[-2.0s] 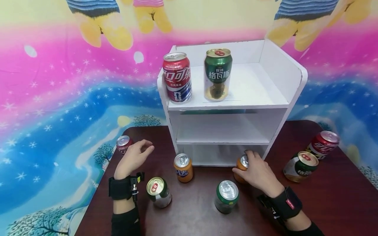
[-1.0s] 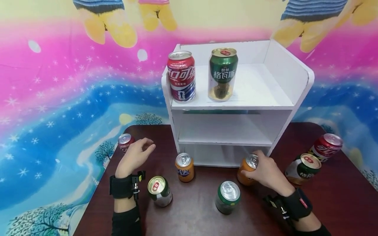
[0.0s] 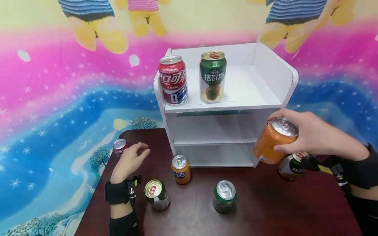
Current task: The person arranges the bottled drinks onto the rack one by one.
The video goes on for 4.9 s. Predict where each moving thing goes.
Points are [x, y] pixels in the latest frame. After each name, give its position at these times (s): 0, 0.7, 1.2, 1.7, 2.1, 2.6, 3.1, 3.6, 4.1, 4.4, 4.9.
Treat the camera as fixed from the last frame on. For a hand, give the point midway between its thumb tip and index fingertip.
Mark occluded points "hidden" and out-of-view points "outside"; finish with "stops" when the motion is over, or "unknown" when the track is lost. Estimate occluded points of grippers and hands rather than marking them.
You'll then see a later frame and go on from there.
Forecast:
orange Fanta can: [275, 141] [282, 96] [277, 85] [271, 81] [268, 79] [266, 77] stops
right hand: [274, 136] [281, 89] [275, 75] [271, 68] [265, 65] [263, 62] [263, 60] [262, 63] [259, 63] [260, 67] [263, 70]

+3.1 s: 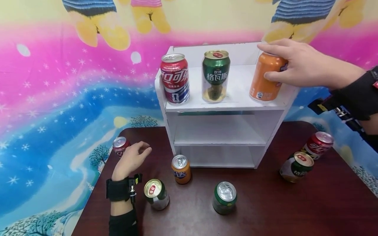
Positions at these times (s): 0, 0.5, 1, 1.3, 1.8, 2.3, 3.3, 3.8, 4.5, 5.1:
orange Fanta can: [268, 76] [267, 77] [266, 77] [267, 78] [267, 78] [264, 78] [262, 78] [260, 77] [262, 76] [264, 75]
right hand: [268, 60] [267, 63] [264, 63] [265, 68] [268, 70] [265, 70] [264, 73] [264, 72] [264, 69] [287, 71]

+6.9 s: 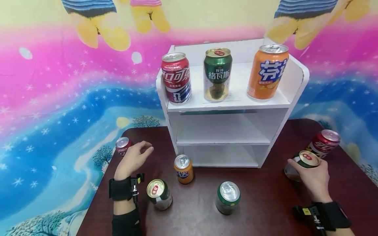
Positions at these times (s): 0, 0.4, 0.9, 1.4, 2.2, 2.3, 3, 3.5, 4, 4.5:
green and gold kvass can: [301, 166] [301, 165] [299, 165] [295, 168] [280, 169] [277, 167] [258, 143] [245, 133] [237, 129] [233, 126]
right hand: [309, 159] [309, 159] [306, 159] [298, 163] [280, 167] [278, 165] [258, 143] [246, 130] [238, 121] [235, 113]

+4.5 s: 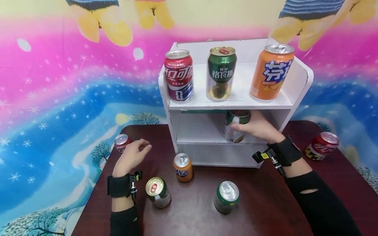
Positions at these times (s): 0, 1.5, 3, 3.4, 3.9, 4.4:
green and gold kvass can: [236, 126] [221, 124] [199, 124] [195, 123] [192, 122] [191, 123]
right hand: [236, 113] [219, 116] [196, 118] [192, 117] [191, 113] [187, 115]

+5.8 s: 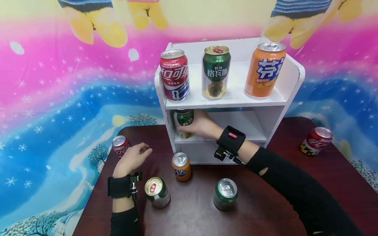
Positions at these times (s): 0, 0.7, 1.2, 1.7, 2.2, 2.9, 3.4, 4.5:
right hand: [181, 115] [183, 119] [182, 118] [181, 118] [182, 118] [181, 118] [181, 118] [206, 135]

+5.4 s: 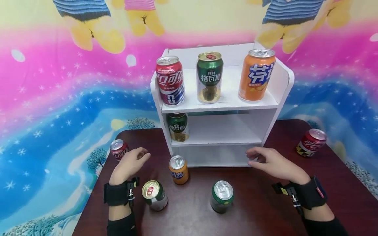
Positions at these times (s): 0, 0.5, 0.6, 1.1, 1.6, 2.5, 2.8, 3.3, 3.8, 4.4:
green and gold kvass can: [155, 195] [155, 195] [155, 195] [156, 195] [155, 195] [157, 189] [160, 175] [172, 161] [201, 145] [212, 132]
left hand: [151, 155] [155, 169] [157, 173] [166, 191] [163, 192] [164, 181] [166, 170] [178, 155] [209, 139] [219, 122]

